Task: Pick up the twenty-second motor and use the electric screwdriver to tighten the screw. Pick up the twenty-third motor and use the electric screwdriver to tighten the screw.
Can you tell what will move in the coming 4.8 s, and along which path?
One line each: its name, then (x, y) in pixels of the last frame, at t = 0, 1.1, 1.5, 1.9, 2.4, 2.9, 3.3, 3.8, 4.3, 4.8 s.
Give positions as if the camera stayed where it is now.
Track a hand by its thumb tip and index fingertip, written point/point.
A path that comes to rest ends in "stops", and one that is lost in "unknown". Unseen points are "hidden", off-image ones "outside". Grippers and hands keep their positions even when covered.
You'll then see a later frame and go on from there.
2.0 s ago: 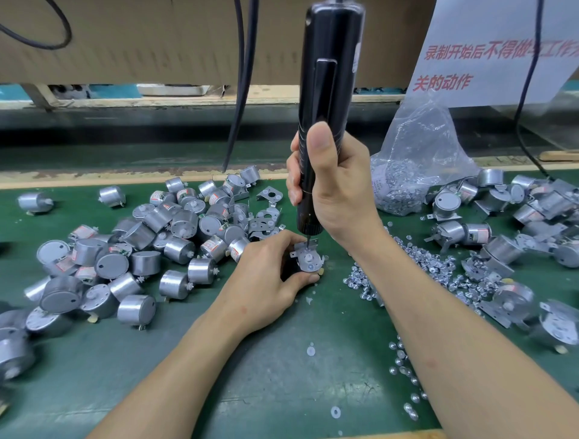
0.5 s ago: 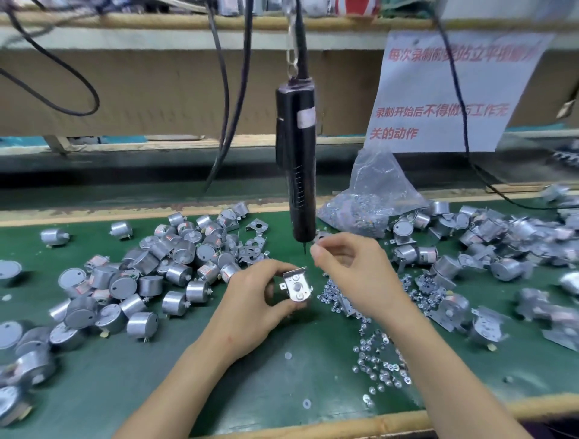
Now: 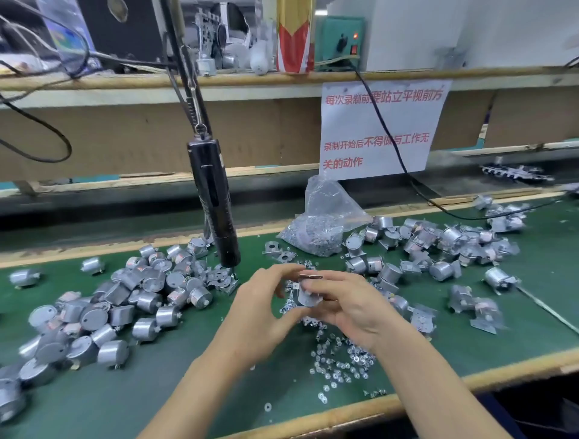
black electric screwdriver: (214, 201) (235, 195) (262, 206) (266, 209) (261, 214) (258, 218) (256, 218) (254, 218) (251, 219) (250, 219)
round silver motor: hidden hidden (228, 295) (234, 308) stops
metal mounting bracket: hidden hidden hidden hidden (228, 281) (223, 280) (221, 281) (221, 287) (211, 277) (211, 273)
left hand: (308, 309)/(306, 267) (183, 309)/(209, 276) (235, 301)/(224, 287) (244, 293)/(227, 296) (228, 291)/(224, 289) (214, 282)/(215, 290) (213, 280)/(216, 286) (212, 288)/(219, 280) (208, 282)/(211, 267) (202, 279)/(204, 267)
right hand: (300, 288)/(292, 280) (209, 201)/(227, 209) (275, 183)/(250, 217) (280, 181)/(251, 221) (272, 195)/(247, 227) (270, 197)/(245, 228) (268, 197)/(242, 229) (267, 199)/(241, 230) (264, 199)/(238, 230) (264, 199)/(236, 231)

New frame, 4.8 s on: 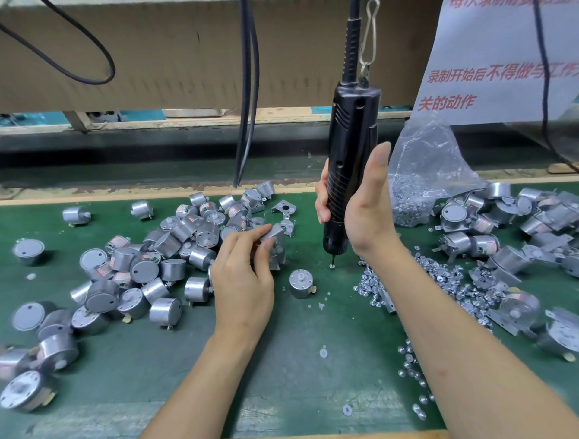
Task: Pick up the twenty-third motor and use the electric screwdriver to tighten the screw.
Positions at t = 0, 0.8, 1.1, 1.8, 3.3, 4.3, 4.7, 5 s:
black electric screwdriver: (347, 166) (347, 167) (348, 166) (348, 167) (342, 133) (329, 157) (324, 160) (322, 163)
metal mounting bracket: (273, 234) (260, 238) (261, 242) (280, 285) (299, 275) stops
small silver screw: (332, 266) (333, 265) (333, 265) (331, 266) (330, 264) (303, 284) stops
left hand: (263, 239)/(266, 226) (249, 230)/(252, 229) (251, 227)/(255, 237) (308, 295)/(299, 277) (308, 289)/(306, 262) (309, 289)/(301, 265) (309, 288)/(299, 272) (311, 288)/(296, 271)
right hand: (383, 133)/(321, 181) (383, 133)/(321, 184) (383, 132)/(323, 182) (384, 135)/(322, 184) (369, 135)/(309, 170) (361, 156)/(291, 199) (357, 159)/(285, 203) (350, 165)/(284, 210)

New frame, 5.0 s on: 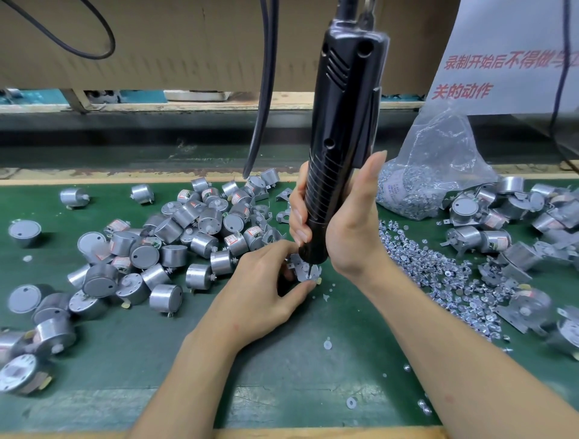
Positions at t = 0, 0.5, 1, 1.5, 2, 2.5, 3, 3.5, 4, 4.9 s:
black electric screwdriver: (337, 145) (326, 151) (326, 150) (327, 145) (401, 117) (403, 125) (404, 129) (387, 125) (362, 138) (361, 149)
small silver screw: hidden hidden hidden hidden hidden hidden hidden (353, 234) (340, 249) (341, 251)
left hand: (316, 279)/(302, 261) (314, 281)/(303, 264) (314, 281)/(300, 266) (316, 281)/(301, 265) (311, 270)/(310, 252) (310, 273)/(312, 259) stops
right hand: (370, 147)/(293, 196) (362, 159)/(290, 202) (349, 148)/(290, 199) (363, 151)/(288, 193) (448, 106)/(362, 154) (445, 111)/(366, 155) (443, 115)/(368, 154) (426, 116)/(349, 162) (400, 126)/(330, 178) (394, 133)/(330, 187)

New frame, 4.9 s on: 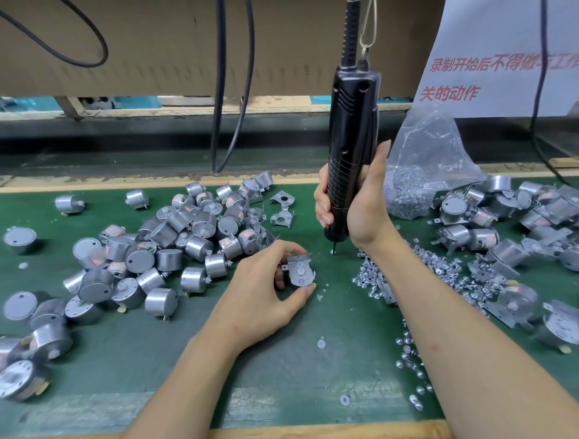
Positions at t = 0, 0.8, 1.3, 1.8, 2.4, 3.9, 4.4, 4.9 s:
black electric screwdriver: (348, 152) (357, 147) (355, 147) (358, 147) (358, 147) (326, 127) (321, 130) (319, 136)
small silver screw: (332, 252) (333, 250) (334, 251) (337, 250) (331, 251) (304, 263) stops
right hand: (379, 136)/(320, 189) (382, 140)/(324, 186) (387, 130)/(323, 186) (389, 132)/(325, 184) (386, 133)/(325, 183) (353, 132)/(290, 174) (349, 134)/(286, 177) (344, 136)/(284, 179)

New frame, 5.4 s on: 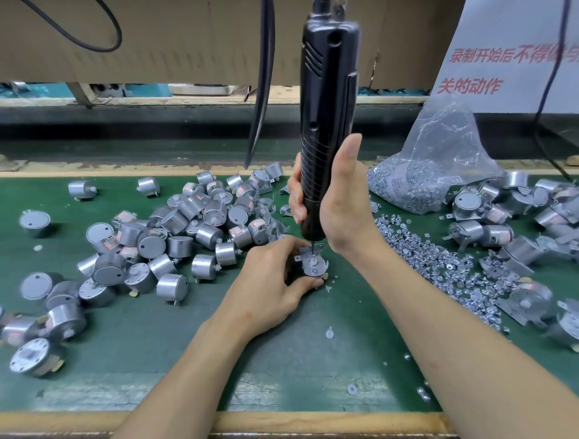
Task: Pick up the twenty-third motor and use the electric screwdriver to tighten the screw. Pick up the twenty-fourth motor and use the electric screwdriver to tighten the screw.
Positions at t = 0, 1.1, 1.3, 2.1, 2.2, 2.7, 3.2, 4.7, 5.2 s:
black electric screwdriver: (324, 129) (350, 111) (350, 111) (350, 111) (350, 111) (313, 123) (382, 132) (386, 149) (386, 147)
round silver motor: (314, 265) (320, 266) (356, 268) hidden hidden hidden hidden hidden hidden
metal mounting bracket: (311, 261) (319, 260) (354, 265) hidden hidden hidden hidden hidden hidden
round silver motor: hidden hidden hidden hidden hidden hidden (278, 201) (326, 256) (325, 255)
left hand: (321, 275)/(310, 251) (331, 283)/(320, 249) (363, 285)/(360, 248) (356, 256)/(343, 250) (320, 256)/(312, 258) (258, 234)/(248, 222) (287, 203)/(269, 196) (344, 263)/(334, 242) (345, 264)/(335, 242)
right hand: (349, 126)/(295, 179) (332, 214)/(342, 192) (363, 251)/(365, 231) (452, 175)/(417, 189) (369, 166)/(360, 172) (277, 122)/(298, 122) (416, 70)/(352, 133) (412, 90)/(364, 164) (421, 92)/(358, 156)

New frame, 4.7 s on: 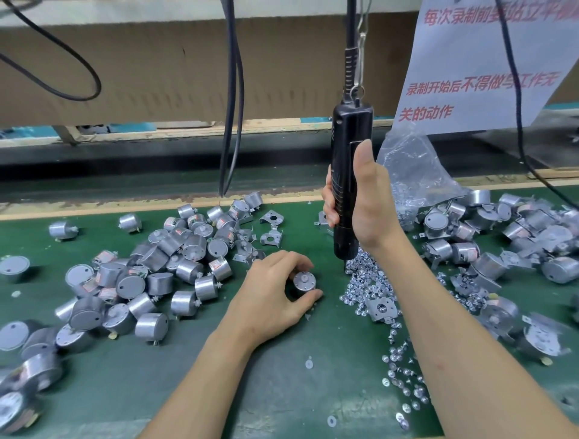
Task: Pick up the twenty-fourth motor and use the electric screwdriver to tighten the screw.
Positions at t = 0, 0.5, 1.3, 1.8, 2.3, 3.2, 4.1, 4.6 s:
black electric screwdriver: (349, 181) (347, 181) (347, 183) (345, 183) (347, 183) (337, 174) stops
metal mounting bracket: hidden hidden hidden hidden hidden (269, 283) (252, 284) (276, 261)
left hand: (321, 290)/(310, 269) (322, 290)/(311, 270) (320, 291)/(310, 272) (320, 292)/(311, 271) (315, 292)/(310, 265) (290, 273)/(288, 249) (263, 278)/(255, 289) (286, 266)/(286, 264)
right hand: (357, 137)/(331, 196) (361, 141)/(321, 191) (360, 143)/(322, 193) (358, 143)/(320, 193) (360, 145)/(323, 193) (337, 152)/(310, 181) stops

